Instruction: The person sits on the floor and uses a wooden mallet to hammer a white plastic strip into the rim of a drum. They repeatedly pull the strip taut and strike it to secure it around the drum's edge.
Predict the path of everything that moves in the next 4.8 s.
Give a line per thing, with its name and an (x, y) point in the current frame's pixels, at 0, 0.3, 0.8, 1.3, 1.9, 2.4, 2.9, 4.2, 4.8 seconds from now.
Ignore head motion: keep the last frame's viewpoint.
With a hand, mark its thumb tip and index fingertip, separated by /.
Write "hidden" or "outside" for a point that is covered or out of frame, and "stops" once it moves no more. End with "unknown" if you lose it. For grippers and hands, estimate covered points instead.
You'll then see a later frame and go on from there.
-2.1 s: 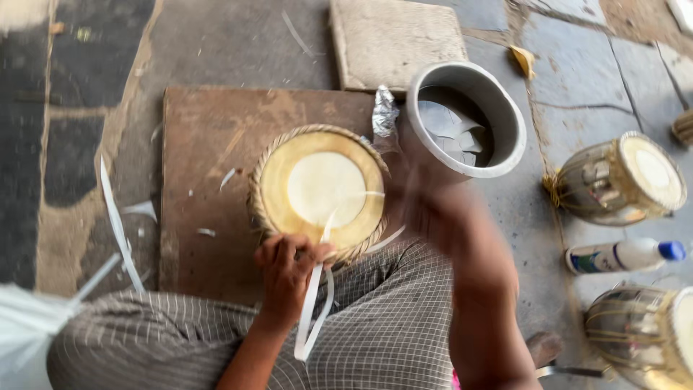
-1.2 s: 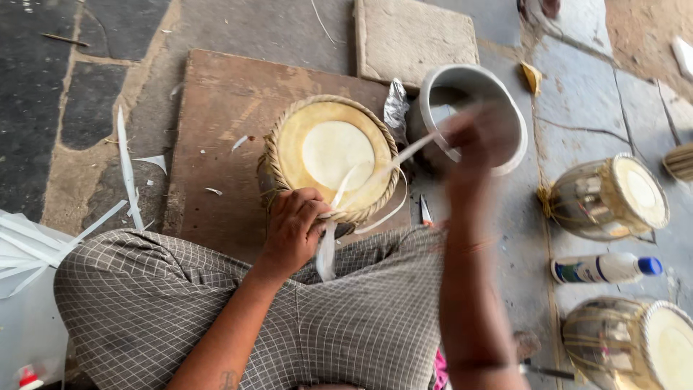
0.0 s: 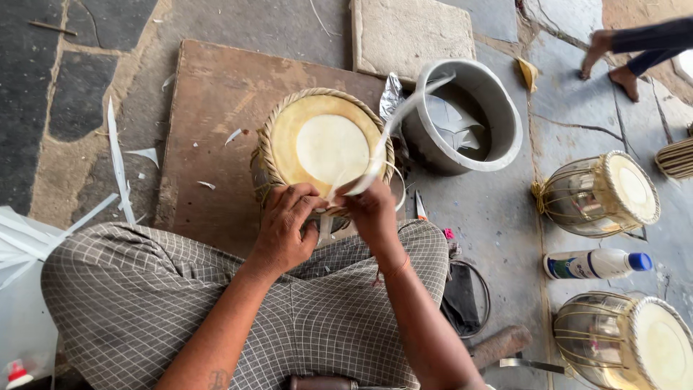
long white plastic lacing strip: (386, 135) (376, 154) (380, 161) (388, 168) (398, 174) (364, 155) (363, 148) stops
awl with dark wooden handle: (334, 383) (334, 383) (334, 383) (334, 383) (334, 383) (334, 383) (307, 383) (374, 142) (372, 225)
left hand: (312, 219)/(326, 199) (329, 225)/(329, 199) (333, 225)/(329, 204) (334, 226)/(329, 203) (332, 223)/(325, 209) (334, 227)/(329, 204) (322, 226)/(322, 200) (333, 228)/(324, 215) (332, 227)/(328, 216)
right hand: (341, 190)/(346, 185) (358, 180)/(359, 171) (350, 199)/(350, 184) (337, 206)/(341, 198) (340, 190)/(347, 191) (375, 190)/(383, 193) outside/(305, 372) (384, 155)/(417, 138) (383, 266)/(371, 237)

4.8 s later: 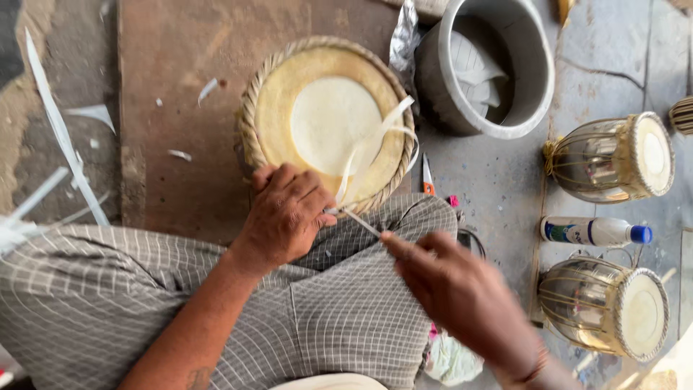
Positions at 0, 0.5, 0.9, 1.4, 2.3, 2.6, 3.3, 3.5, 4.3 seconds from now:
long white plastic lacing strip: (379, 132) (379, 132) (403, 120) (443, 211) (364, 225) (451, 225) (369, 232) (388, 216) (320, 87)
awl with dark wooden handle: (395, 244) (362, 257) (366, 272) outside outside outside outside outside (418, 298)
left hand: (337, 217)/(332, 205) (341, 213)/(335, 199) (366, 131)/(359, 119) (407, 162)/(417, 153) (371, 242)/(369, 227) (398, 292)/(395, 261) (364, 255)/(347, 260) (379, 268)/(360, 272) (325, 178)/(305, 181)
right hand: (397, 272)/(384, 236) (366, 258)/(359, 230) (360, 251)/(351, 223) (428, 221)/(453, 196) (367, 283)/(363, 275) (392, 290)/(391, 278) (408, 282)/(393, 273) (387, 289)/(388, 276) (343, 283)/(360, 231)

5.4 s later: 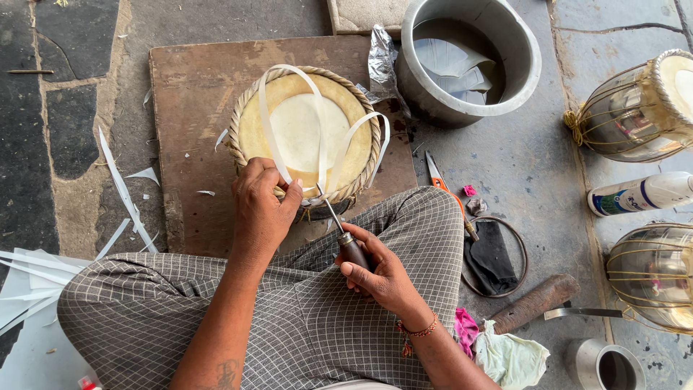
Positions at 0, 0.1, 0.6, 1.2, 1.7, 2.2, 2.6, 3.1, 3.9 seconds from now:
steel drum with tan hide head and braided rim: (305, 138) (305, 138) (305, 138) (305, 138) (299, 142) (300, 141) (296, 140) (299, 140) (307, 155)
long white plastic lacing strip: (267, 97) (264, 99) (274, 88) (278, 94) (329, 106) (329, 109) (439, 242) (342, 222) (360, 245)
awl with dark wooden handle: (349, 244) (349, 244) (348, 244) (350, 244) (395, 245) (356, 365) (356, 365) (356, 365) (361, 373)
left hand: (301, 183)/(287, 192) (300, 183)/(287, 192) (304, 179)/(291, 186) (313, 176)/(299, 185) (322, 190)/(314, 182) (316, 209)/(316, 192) (313, 213)/(309, 194) (322, 221)/(311, 201) (336, 213)/(320, 196)
right hand: (342, 266)/(343, 226) (343, 266)/(343, 226) (345, 263)/(347, 223) (347, 260)/(349, 222) (389, 275)/(383, 241) (348, 243)/(351, 242) (569, 255)/(529, 247) (354, 228)/(350, 234) outside/(376, 353)

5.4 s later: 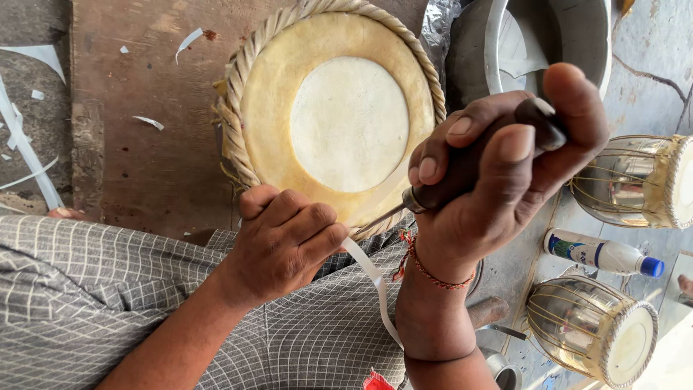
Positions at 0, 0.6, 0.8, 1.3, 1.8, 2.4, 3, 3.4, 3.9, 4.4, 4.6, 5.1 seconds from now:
long white plastic lacing strip: (370, 271) (370, 271) (370, 271) (370, 271) (370, 271) (370, 271) (370, 271) (370, 271) (414, 226) (396, 243) (406, 275) (484, 315)
awl with dark wooden handle: (455, 179) (478, 255) (470, 251) (496, 268) (415, 291) (406, 336) (346, 303) (338, 300) (346, 311) stops
left hand: (352, 245)/(342, 235) (351, 248)/(343, 234) (350, 248)/(342, 232) (340, 243)/(342, 239) (339, 245)/(341, 238) (343, 233)/(345, 229) (346, 236)/(344, 219) (334, 207)/(335, 173) (356, 206)/(358, 204) (341, 220)/(361, 174) (342, 221)/(356, 169) (372, 170)/(354, 150)
right hand: (510, 139)/(544, 107) (555, 268)/(563, 252) (534, 276)/(546, 261) (616, 327)/(600, 302) (484, 377)/(488, 337) (404, 366)/(411, 315) (359, 319)/(353, 269) (346, 304)/(344, 254) (397, 225)/(358, 230) (376, 242)/(362, 231) (431, 302)/(411, 280) outside/(514, 360)

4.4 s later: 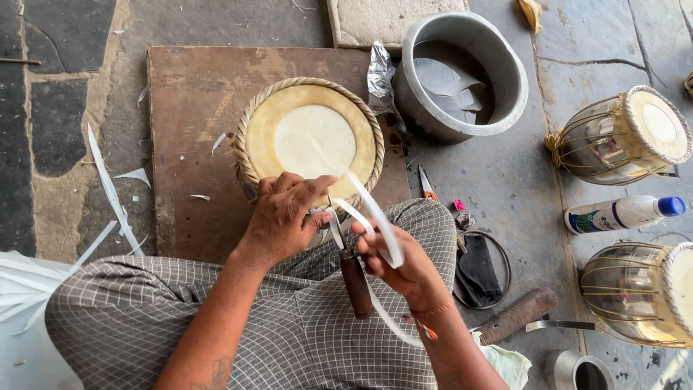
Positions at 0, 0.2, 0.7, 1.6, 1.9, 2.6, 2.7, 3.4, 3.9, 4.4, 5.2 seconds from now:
long white plastic lacing strip: (379, 222) (395, 246) (440, 237) (427, 245) (374, 203) (346, 158) (319, 110) (326, 106) (364, 233) (344, 212) (380, 197)
awl with dark wooden handle: (352, 273) (352, 273) (352, 273) (352, 273) (352, 273) (352, 273) (352, 273) (347, 272) (441, 298) (365, 373) (365, 373)
left hand: (335, 218)/(334, 177) (335, 217)/(330, 175) (346, 178)/(329, 167) (374, 250)/(365, 253) (372, 258)/(359, 265) (350, 222)/(339, 228) (333, 196)/(316, 203) (331, 188)/(315, 194) (339, 203)/(326, 203) (322, 210)/(328, 201) (332, 223)/(327, 208)
right hand: (371, 234)/(359, 230) (428, 267)/(410, 257) (519, 297)/(489, 273) (378, 279)/(362, 270) (375, 273)/(366, 262) (365, 261)/(364, 260) (354, 267)/(360, 248) (345, 287)/(351, 249) (420, 325)/(405, 287) (363, 223)/(359, 224) (399, 218)/(397, 209)

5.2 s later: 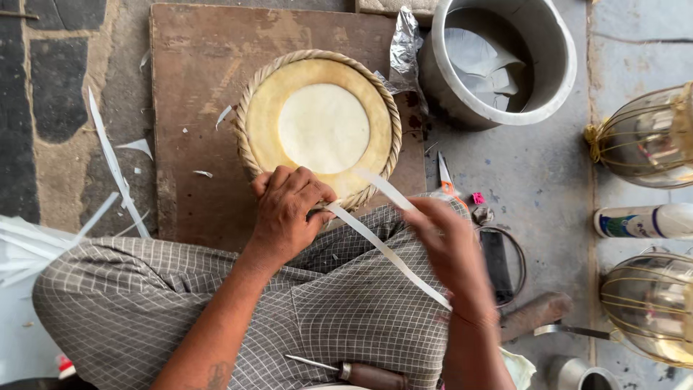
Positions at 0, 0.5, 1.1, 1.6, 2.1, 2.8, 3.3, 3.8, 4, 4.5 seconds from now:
steel drum with tan hide head and braided rim: (318, 131) (318, 131) (315, 132) (309, 154) (307, 143) (306, 141) (312, 143) (310, 145) (310, 142) (323, 150)
long white plastic lacing strip: (390, 193) (447, 224) (394, 242) (390, 234) (395, 142) (404, 133) (414, 143) (406, 156) (399, 155) (416, 195)
awl with dark wooden handle: (360, 374) (360, 374) (368, 358) (376, 342) (402, 211) (402, 211) (410, 219) (405, 203) (395, 202) (358, 215)
left hand: (336, 216)/(331, 200) (339, 221)/(332, 205) (342, 199)/(326, 189) (337, 186)/(319, 171) (337, 117)/(327, 119) (367, 153)/(340, 127) (375, 160)/(348, 135) (365, 159)/(341, 138) (364, 158)/(340, 135) (357, 178)/(340, 159)
right hand: (410, 217)/(409, 206) (543, 256)/(516, 268) (375, 331)/(365, 328) (411, 359)/(375, 332) (401, 233)/(411, 197) (405, 235)/(407, 197) (408, 243)/(410, 202) (409, 217)/(406, 186) (390, 219)/(399, 188) (346, 243)/(364, 204)

